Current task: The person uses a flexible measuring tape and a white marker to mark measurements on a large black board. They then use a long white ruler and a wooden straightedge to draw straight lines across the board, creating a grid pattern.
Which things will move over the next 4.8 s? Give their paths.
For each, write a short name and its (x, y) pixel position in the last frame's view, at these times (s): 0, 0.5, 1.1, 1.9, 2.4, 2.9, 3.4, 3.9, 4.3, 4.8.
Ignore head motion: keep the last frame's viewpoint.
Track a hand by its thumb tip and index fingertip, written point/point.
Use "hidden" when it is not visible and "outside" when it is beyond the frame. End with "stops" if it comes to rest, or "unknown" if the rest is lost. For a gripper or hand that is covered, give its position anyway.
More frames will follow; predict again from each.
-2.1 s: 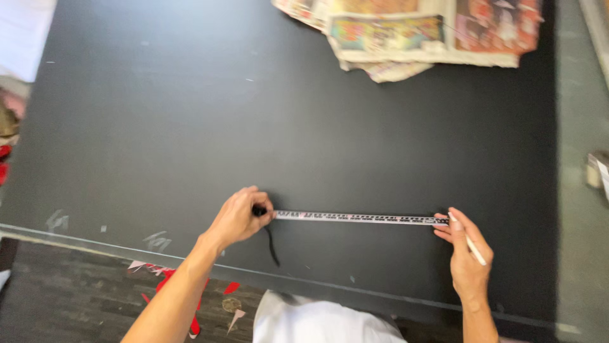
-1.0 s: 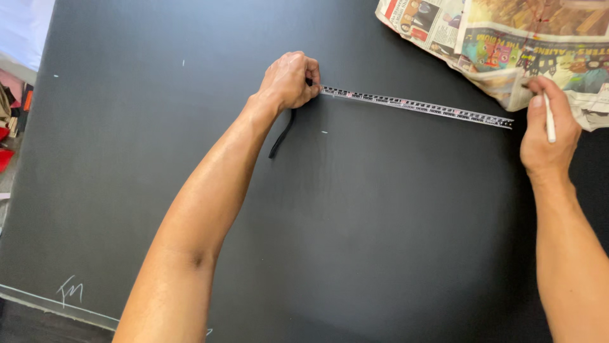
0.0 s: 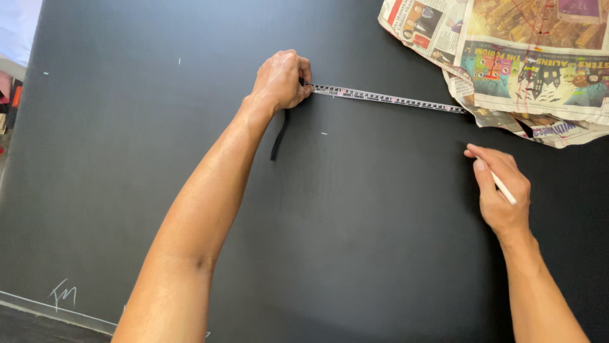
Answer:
measuring tape with black case: (390, 99) (399, 73) (404, 76) (418, 77) (405, 72) (404, 69) (406, 74) (545, 101) (581, 95) (599, 95)
white marker pen: (497, 180) (578, 103) (584, 115) (588, 118) (571, 110) (576, 106) (579, 108) outside outside outside
left hand: (307, 91)/(304, 84) (303, 65)/(301, 58) (307, 63)/(305, 56) (315, 65)/(312, 58) (314, 65)/(311, 57) (314, 67)/(312, 59) (314, 67)/(311, 58) (425, 86)/(422, 81) (453, 69)/(451, 62) (452, 65)/(450, 56)
right hand: (480, 164)/(473, 153) (552, 95)/(562, 83) (555, 100)/(575, 91) (559, 108)/(561, 101) (545, 106)/(547, 100) (547, 105)/(545, 99) (555, 104)/(555, 98) outside outside outside

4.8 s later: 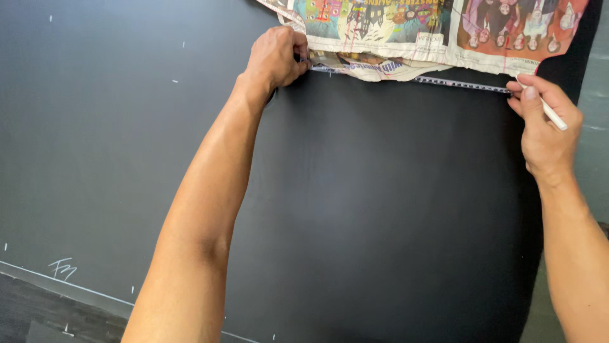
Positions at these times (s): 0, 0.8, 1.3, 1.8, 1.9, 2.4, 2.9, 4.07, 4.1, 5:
measuring tape with black case: (423, 81) (402, 81) (405, 83) (401, 83) (398, 83) (332, 152) (184, 208) (156, 237) (156, 238) (368, 272)
white marker pen: (544, 107) (550, 116) (540, 116) (539, 116) (536, 112) (452, 167) (196, 207) (184, 205) (184, 207) (394, 246)
left hand: (306, 66)/(301, 57) (295, 70)/(291, 62) (298, 76)/(296, 65) (294, 76)/(294, 65) (293, 78)/(292, 66) (250, 202)/(241, 204) (171, 286)/(168, 291) outside outside outside
right hand: (530, 91)/(521, 80) (529, 107)/(530, 103) (520, 111)/(520, 106) (515, 110)/(514, 109) (516, 109)/(515, 107) (427, 153)/(412, 143) (191, 223)/(173, 207) (180, 211)/(170, 207) (180, 212)/(170, 208) (379, 243)/(369, 229)

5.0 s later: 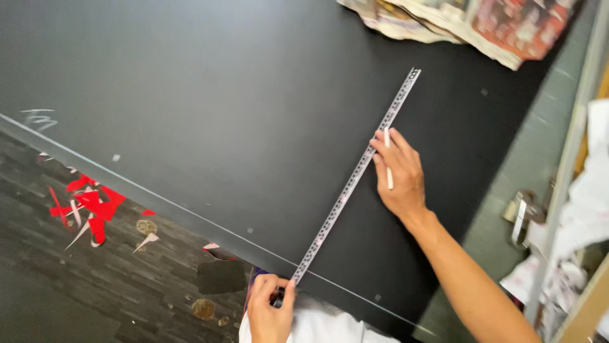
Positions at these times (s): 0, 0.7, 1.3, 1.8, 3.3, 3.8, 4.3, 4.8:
measuring tape with black case: (354, 180) (374, 176) (374, 175) (376, 174) (362, 196) (360, 193) (359, 199) (361, 202)
white marker pen: (388, 159) (410, 149) (410, 150) (413, 149) (487, 98) (477, 103) stops
left hand: (293, 282)/(286, 284) (319, 280)/(313, 286) (318, 281)/(314, 285) (320, 282)/(316, 286) (311, 304)/(308, 304) (311, 308)/(307, 309) stops
right hand: (376, 155)/(374, 140) (399, 149)/(393, 140) (404, 148)/(393, 140) (404, 146)/(395, 139) (471, 96)/(467, 92) (463, 104)/(459, 101) stops

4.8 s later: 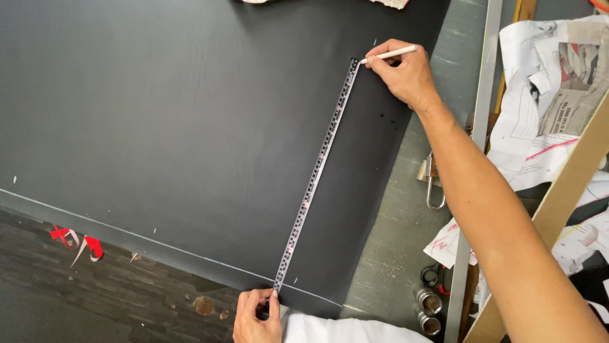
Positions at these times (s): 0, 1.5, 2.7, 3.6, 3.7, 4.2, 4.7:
measuring tape with black case: (313, 181) (316, 182) (319, 199) (199, 39) (174, 36) (211, 75) (187, 28)
white marker pen: (389, 54) (395, 54) outside (447, 68) (437, 40) (290, 71) (256, 139)
newspaper pattern sheet with red lines: hidden hidden outside (302, 82) (300, 71) (308, 65) (308, 65)
left hand: (276, 293)/(272, 294) (277, 293)/(275, 292) (273, 282)/(269, 287) (153, 146)/(146, 149) (131, 136)/(126, 140) (83, 128)/(86, 122) (124, 10)/(124, 4)
right hand: (370, 55)/(369, 56) (375, 56)/(372, 58) (371, 9)/outside (439, 88)/(429, 66) (419, 63)/(415, 39) (273, 46)/(274, 48) (244, 125)/(243, 126)

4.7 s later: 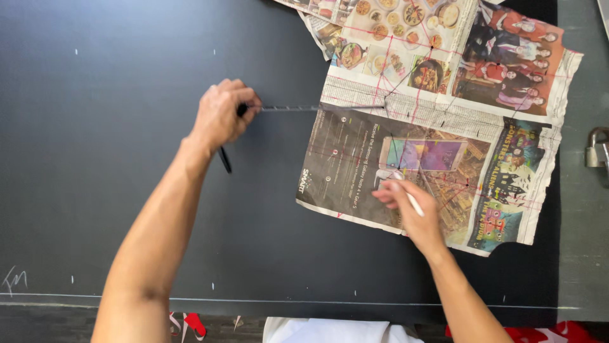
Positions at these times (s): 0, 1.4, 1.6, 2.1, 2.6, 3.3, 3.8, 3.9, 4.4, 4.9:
measuring tape with black case: (314, 109) (310, 86) (295, 73) (273, 127) (311, 146) (354, 172) (360, 171) (333, 164) (266, 157) (265, 155)
white marker pen: (409, 195) (406, 155) (395, 111) (392, 159) (399, 147) (412, 191) (434, 176) (445, 172) (453, 177) (459, 183)
newspaper pattern sheet with red lines: (438, 119) (438, 119) (430, 101) (433, 138) (426, 141) (424, 128) stops
left hand: (253, 108)/(255, 105) (256, 75)/(254, 72) (240, 82)/(236, 78) (219, 148)/(216, 143) (255, 152)/(253, 149) (298, 170)/(299, 167) (295, 161)/(296, 156) (264, 154)/(267, 149) (199, 152)/(201, 147) (200, 149)/(202, 143)
right hand: (396, 185)/(383, 183) (385, 159)/(393, 137) (379, 115)/(385, 94) (374, 164)/(378, 140) (365, 173)/(393, 126) (393, 198)/(398, 180) (417, 185)/(416, 177) (426, 183)/(424, 174) (432, 190)/(430, 178) (439, 192)/(437, 183)

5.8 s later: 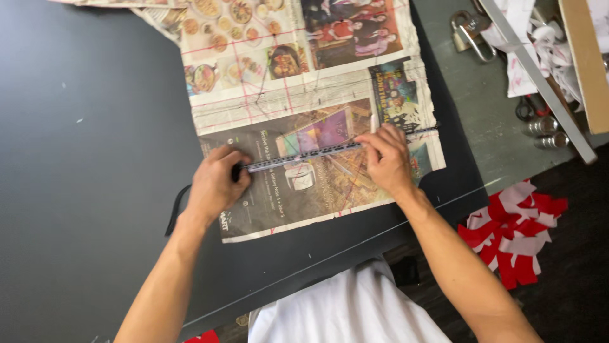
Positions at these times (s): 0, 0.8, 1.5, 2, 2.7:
measuring tape with black case: (338, 149) (348, 140) (352, 140) (352, 136) (294, 67)
white marker pen: (374, 127) (410, 124) (416, 128) (415, 124) (422, 154)
left hand: (243, 170)/(246, 162) (240, 169)/(242, 164) (236, 169)/(234, 164) (235, 167)/(235, 164) (200, 166)/(197, 159)
right hand: (368, 143)/(358, 141) (393, 138)/(396, 120) (399, 141)/(402, 125) (398, 139)/(401, 121) (398, 167)/(405, 147)

